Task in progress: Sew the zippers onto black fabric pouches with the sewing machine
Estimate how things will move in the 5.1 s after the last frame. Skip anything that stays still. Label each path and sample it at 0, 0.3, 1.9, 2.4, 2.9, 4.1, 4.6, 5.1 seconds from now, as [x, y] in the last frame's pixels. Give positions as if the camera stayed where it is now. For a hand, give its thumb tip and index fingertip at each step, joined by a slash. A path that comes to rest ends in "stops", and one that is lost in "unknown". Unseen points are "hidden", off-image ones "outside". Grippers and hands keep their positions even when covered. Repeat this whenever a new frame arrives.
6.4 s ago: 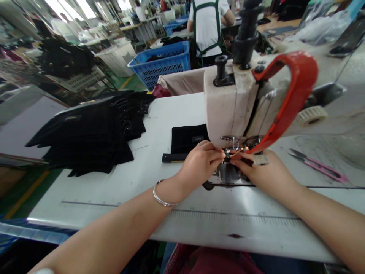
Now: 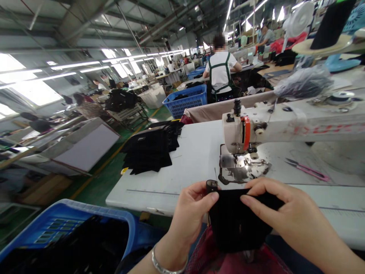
black fabric zipper pouch: [240, 219] [234, 218] [204, 191] [205, 188] [214, 175] stops
left hand: [223, 195]/[219, 189] [216, 189]/[215, 187] [224, 165]/[228, 165] [224, 160]/[223, 160] [233, 154]/[231, 152] [229, 169]/[239, 165] stops
right hand: [244, 198]/[249, 201] [254, 198]/[256, 196] unknown

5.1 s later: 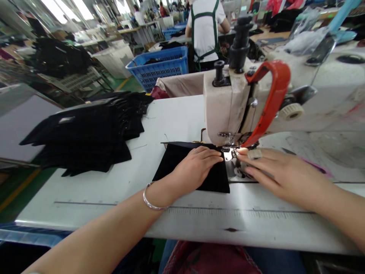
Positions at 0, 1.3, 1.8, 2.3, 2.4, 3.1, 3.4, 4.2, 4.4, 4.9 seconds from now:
black fabric zipper pouch: [193, 167] [192, 165] [192, 166] [191, 164] [190, 164] [190, 153] [192, 153] [190, 150] [191, 144] [190, 135]
left hand: [212, 166]/[225, 162] [210, 164]/[225, 161] [224, 191]/[226, 164] [223, 180]/[230, 171] [224, 183]/[231, 174] [222, 168]/[226, 163] [224, 172]/[227, 171] [221, 176]/[227, 175] [219, 167]/[225, 167] [216, 152]/[220, 154]
right hand: [253, 172]/[243, 159] [252, 143]/[249, 144] [239, 162]/[241, 156] [232, 190]/[223, 189] [233, 192]/[225, 190] [232, 181]/[224, 178] [240, 180]/[232, 181] [237, 180]/[225, 174] [236, 176]/[225, 167] [233, 169]/[224, 161]

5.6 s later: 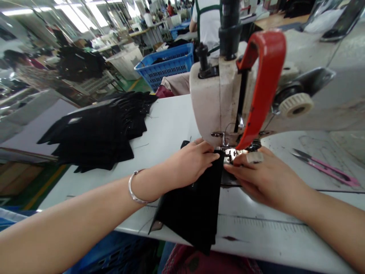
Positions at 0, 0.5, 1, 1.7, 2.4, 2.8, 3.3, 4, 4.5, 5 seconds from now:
black fabric zipper pouch: [192, 199] [205, 206] [205, 201] [205, 189] [206, 191] [207, 191] [207, 191] [206, 190] [206, 188] [207, 200]
left hand: [213, 162]/[220, 158] [211, 170]/[226, 166] [213, 168]/[225, 163] [204, 217]/[215, 218] [220, 243]/[235, 232] [228, 248]/[236, 246] [226, 247]/[238, 242] [224, 251]/[237, 241] [221, 252]/[236, 242] [201, 189]/[216, 195]
right hand: [236, 175]/[224, 169] [240, 181]/[232, 180] [242, 180]/[231, 180] [237, 242]/[230, 233] [244, 258]/[236, 250] [248, 258]/[239, 255] [249, 261]/[238, 257] [250, 257]/[242, 248] [244, 257]/[238, 253] [254, 267]/[233, 250]

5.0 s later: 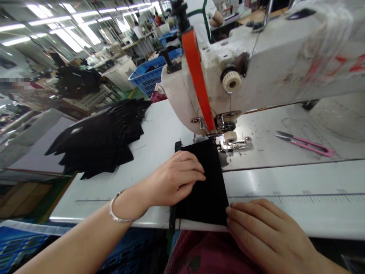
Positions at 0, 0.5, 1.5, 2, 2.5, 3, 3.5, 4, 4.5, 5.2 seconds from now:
black fabric zipper pouch: [200, 185] [200, 186] [196, 183] [194, 156] [191, 142] [189, 130] [186, 124] [184, 123] [178, 134] [195, 179]
left hand: [194, 177]/[208, 180] [206, 175]/[220, 167] [212, 178]/[224, 166] [220, 202]/[222, 179] [209, 172]/[216, 171] [209, 152]/[215, 152] [209, 142]/[213, 145] [209, 142]/[213, 146] [207, 145]/[213, 146] [203, 162]/[218, 152]
right hand: [242, 235]/[226, 226] [249, 235]/[226, 226] [238, 228]/[226, 226] [227, 199]/[219, 196] [221, 177]/[215, 173] [223, 159]/[215, 152] [223, 159]/[218, 152] [222, 159]/[217, 151] [223, 161]/[217, 154] [231, 166]/[219, 160]

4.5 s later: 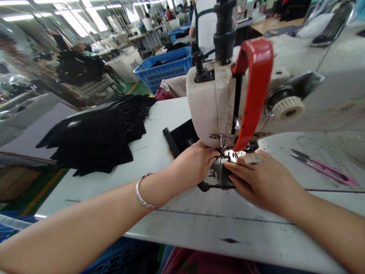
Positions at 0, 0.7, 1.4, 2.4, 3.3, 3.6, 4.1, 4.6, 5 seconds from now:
black fabric zipper pouch: [185, 139] [201, 192] [202, 179] [197, 176] [191, 165] [190, 157] [190, 151] [190, 141] [190, 148]
left hand: [216, 155]/[222, 156] [210, 174]/[227, 166] [209, 164]/[223, 159] [220, 192]/[220, 181] [226, 191]/[225, 176] [224, 178]/[225, 167] [223, 174]/[225, 163] [216, 166]/[220, 158] [222, 169]/[224, 166]
right hand: [232, 176]/[225, 166] [239, 181]/[227, 173] [246, 177]/[227, 169] [240, 177]/[226, 173] [240, 179]/[226, 170] [240, 175]/[226, 165] [244, 170]/[232, 163] [239, 166]/[245, 168] [234, 169]/[228, 163]

